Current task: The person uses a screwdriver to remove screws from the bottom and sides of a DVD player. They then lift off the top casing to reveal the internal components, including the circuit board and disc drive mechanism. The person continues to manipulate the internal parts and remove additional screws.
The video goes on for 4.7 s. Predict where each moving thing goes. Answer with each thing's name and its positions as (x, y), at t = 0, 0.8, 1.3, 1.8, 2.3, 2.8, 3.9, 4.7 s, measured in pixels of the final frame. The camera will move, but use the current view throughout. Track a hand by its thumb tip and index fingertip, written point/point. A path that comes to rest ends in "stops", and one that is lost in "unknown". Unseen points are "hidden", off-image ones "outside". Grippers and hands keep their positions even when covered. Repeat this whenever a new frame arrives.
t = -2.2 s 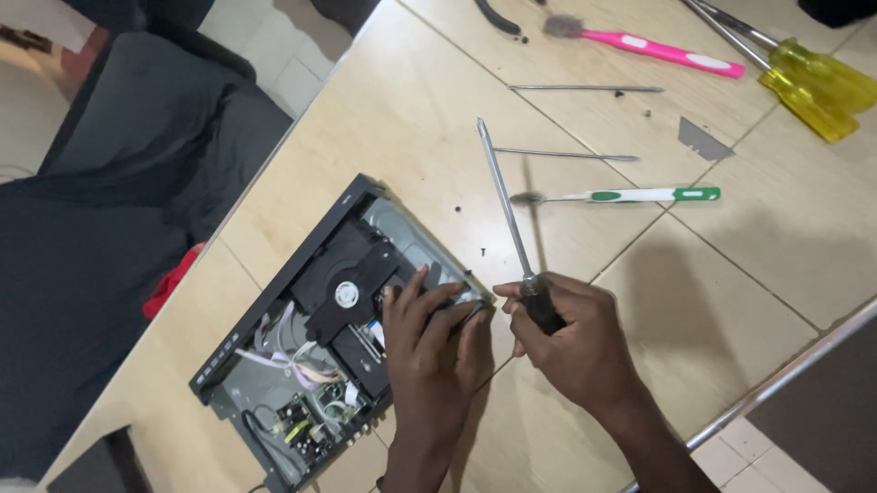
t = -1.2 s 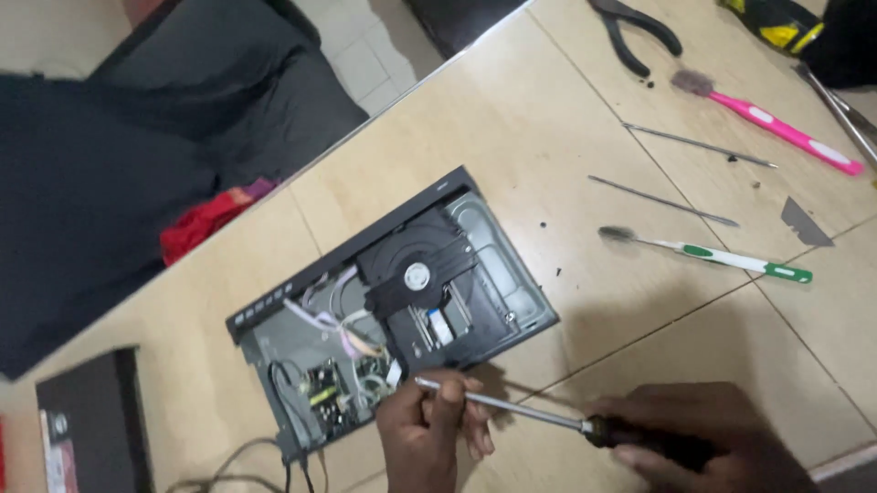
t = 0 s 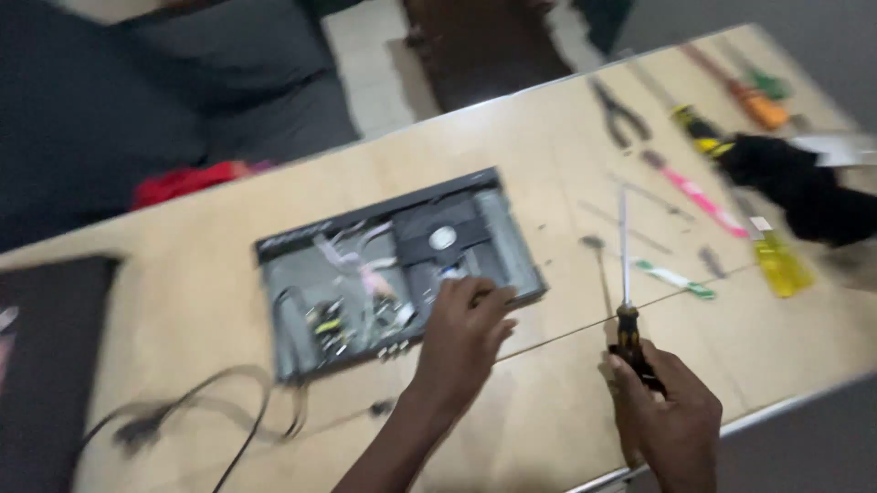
black-handled screwdriver: (628, 301) (610, 275) (610, 275) (621, 270) (638, 259) stops
left hand: (510, 327)/(512, 292) (538, 290)/(540, 279) (642, 312)/(664, 269) (664, 304)/(669, 261) (646, 285)/(658, 257) (625, 292)/(629, 267) (567, 286)/(552, 253) (547, 291)/(524, 228)
right hand: (614, 365)/(622, 349) (657, 300)/(685, 276) (765, 253)/(758, 230) (738, 272)/(742, 243) (699, 227)/(697, 225) (670, 216)/(668, 216) (592, 210)/(582, 199) (643, 153)/(635, 156)

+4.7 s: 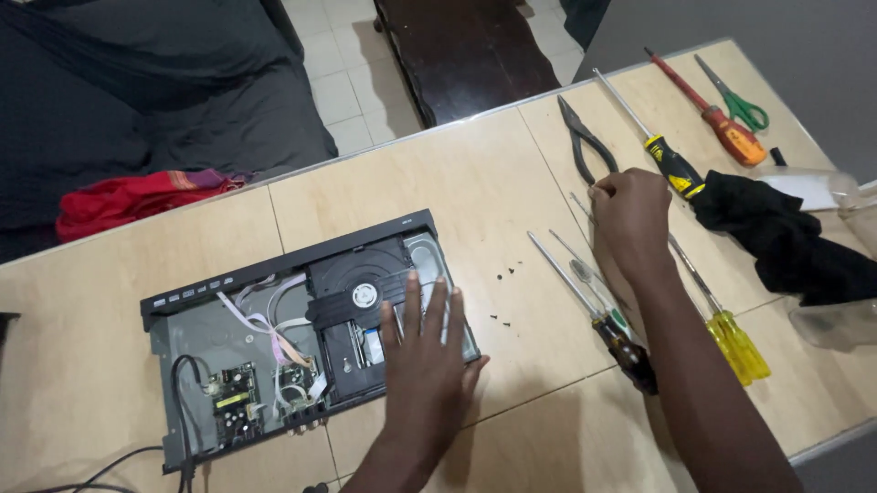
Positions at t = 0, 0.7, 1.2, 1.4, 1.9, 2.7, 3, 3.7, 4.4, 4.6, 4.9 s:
open DVD player: (308, 336) (308, 336) (308, 336) (308, 336) (308, 336) (299, 329) (288, 340) (36, 436) (82, 314) (160, 283) (208, 334)
left hand: (486, 359)/(458, 290) (443, 367)/(447, 370) (438, 366)/(445, 367) (435, 364)/(446, 361) (367, 408)/(361, 385) (140, 383)/(160, 385) (101, 389)/(153, 417) outside outside outside/(11, 383) outside/(64, 404)
right hand: (602, 192)/(593, 194) (516, 272)/(510, 265) (487, 348)/(480, 340) (485, 316)/(478, 320) (500, 300)/(492, 291) (435, 346)/(439, 362) (437, 370)/(431, 342) (275, 473)/(245, 452) (244, 404)/(263, 340) outside/(249, 439) outside/(333, 418)

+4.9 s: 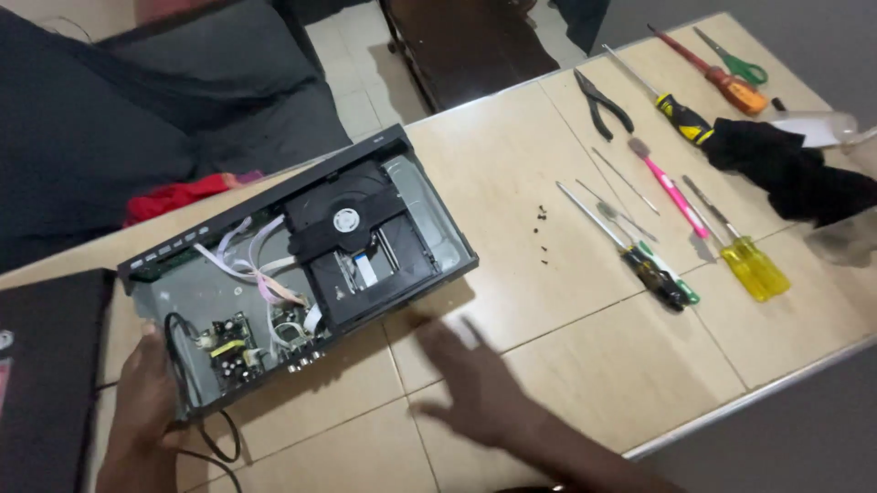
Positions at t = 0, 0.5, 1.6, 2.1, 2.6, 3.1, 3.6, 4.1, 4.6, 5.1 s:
open DVD player: (302, 271) (380, 298) (391, 300) stops
small round black rubber pad: hidden hidden (554, 252) (558, 256) (564, 273) (512, 340) (498, 355) hidden hidden hidden
small round black rubber pad: (384, 406) (384, 406) (384, 406) (384, 406) (384, 406) (384, 406) (384, 406) (384, 406) (560, 261) (556, 261)
black power cord with plug: (177, 425) (142, 442) stops
left hand: (148, 319)/(192, 327) (235, 330)/(263, 330) (252, 333)/(275, 344) (259, 338)/(285, 355) (348, 331)/(342, 309) (499, 345)/(504, 325) (498, 368)/(498, 341) (491, 376)/(492, 357) (512, 394)/(514, 379) (532, 367)/(536, 351)
right hand: (410, 411)/(416, 331) (523, 283)/(527, 234) (559, 264)/(569, 249) (565, 260)/(566, 254) (567, 289)/(573, 270) (526, 347)/(521, 337) (504, 351)/(501, 343) (567, 259)/(573, 246) (558, 254)/(564, 248) (551, 257)/(562, 243)

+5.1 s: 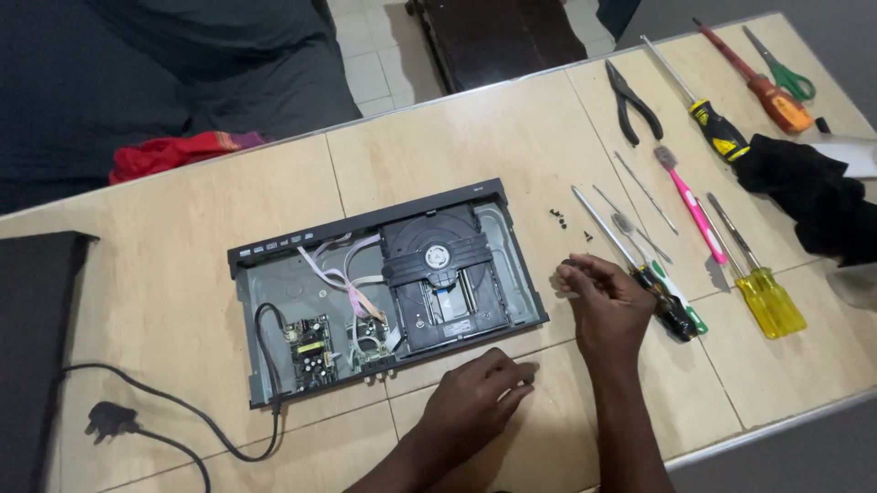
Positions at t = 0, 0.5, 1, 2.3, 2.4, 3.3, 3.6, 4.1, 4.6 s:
small round black rubber pad: (563, 270) (562, 267) hidden (493, 244) (492, 244) (499, 243) (496, 245) (487, 243) (483, 241)
left hand: (528, 384)/(533, 368) (534, 384)/(537, 355) (469, 275)/(463, 237) (483, 258)/(487, 241) (482, 257)/(489, 244) (475, 247)/(479, 230) (475, 251)/(481, 228) (471, 253)/(470, 229) (478, 252)/(476, 234)
right hand: (561, 270)/(574, 256) (556, 274)/(561, 248) (516, 270)/(522, 249) (502, 253)/(497, 229) (500, 257)/(494, 229) (515, 247)/(507, 237) (508, 255)/(503, 238) (486, 245)/(495, 233) (482, 239)/(492, 233)

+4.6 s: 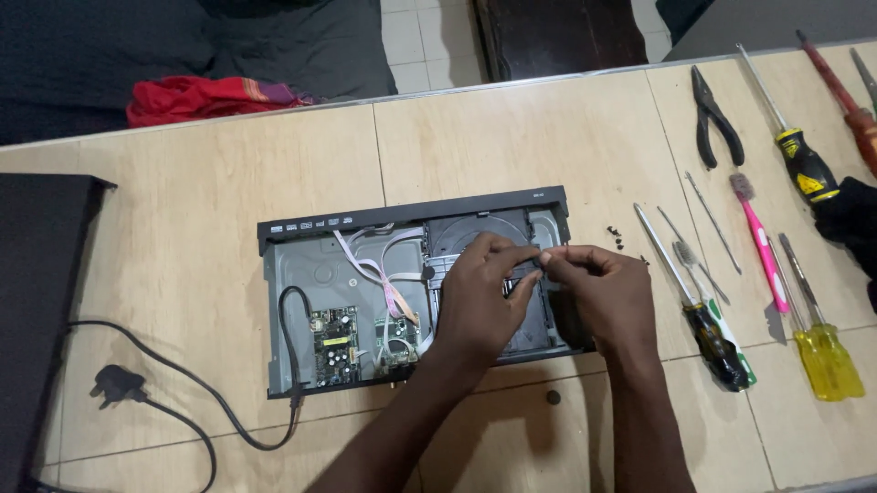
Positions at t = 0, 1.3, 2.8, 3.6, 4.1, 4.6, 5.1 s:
left hand: (536, 273)/(537, 253) (539, 261)/(533, 259) (530, 257)/(540, 255) (517, 267)/(529, 258) (517, 268)/(524, 259) (318, 426)/(284, 414) (309, 398)/(279, 388)
right hand: (540, 258)/(549, 251) (546, 259)/(554, 262) (547, 263)/(548, 263) (544, 260)/(546, 267) (552, 278)/(563, 279) (562, 283)/(561, 253) (537, 256)/(543, 268)

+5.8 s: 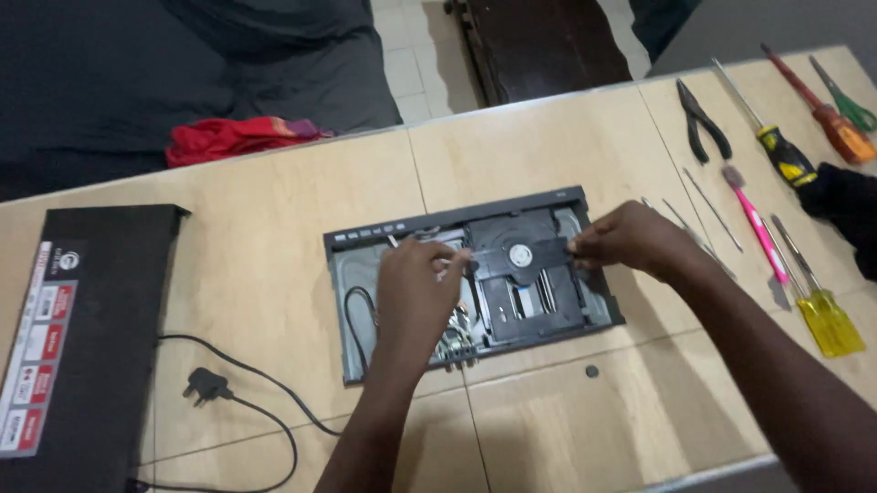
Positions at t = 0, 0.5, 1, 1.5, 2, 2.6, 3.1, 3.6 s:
left hand: (471, 253)/(459, 256) (462, 263)/(450, 284) (471, 262)/(452, 274) (468, 269)/(457, 276) (468, 263)/(459, 276) (439, 340)/(418, 317) (394, 384)/(380, 376) (388, 396)/(370, 391)
right hand: (572, 252)/(568, 247) (571, 250)/(563, 248) (567, 251)/(565, 269) (573, 252)/(563, 262) (578, 249)/(569, 245) (628, 301)/(630, 307) (605, 343)/(617, 310) (588, 378)/(590, 381)

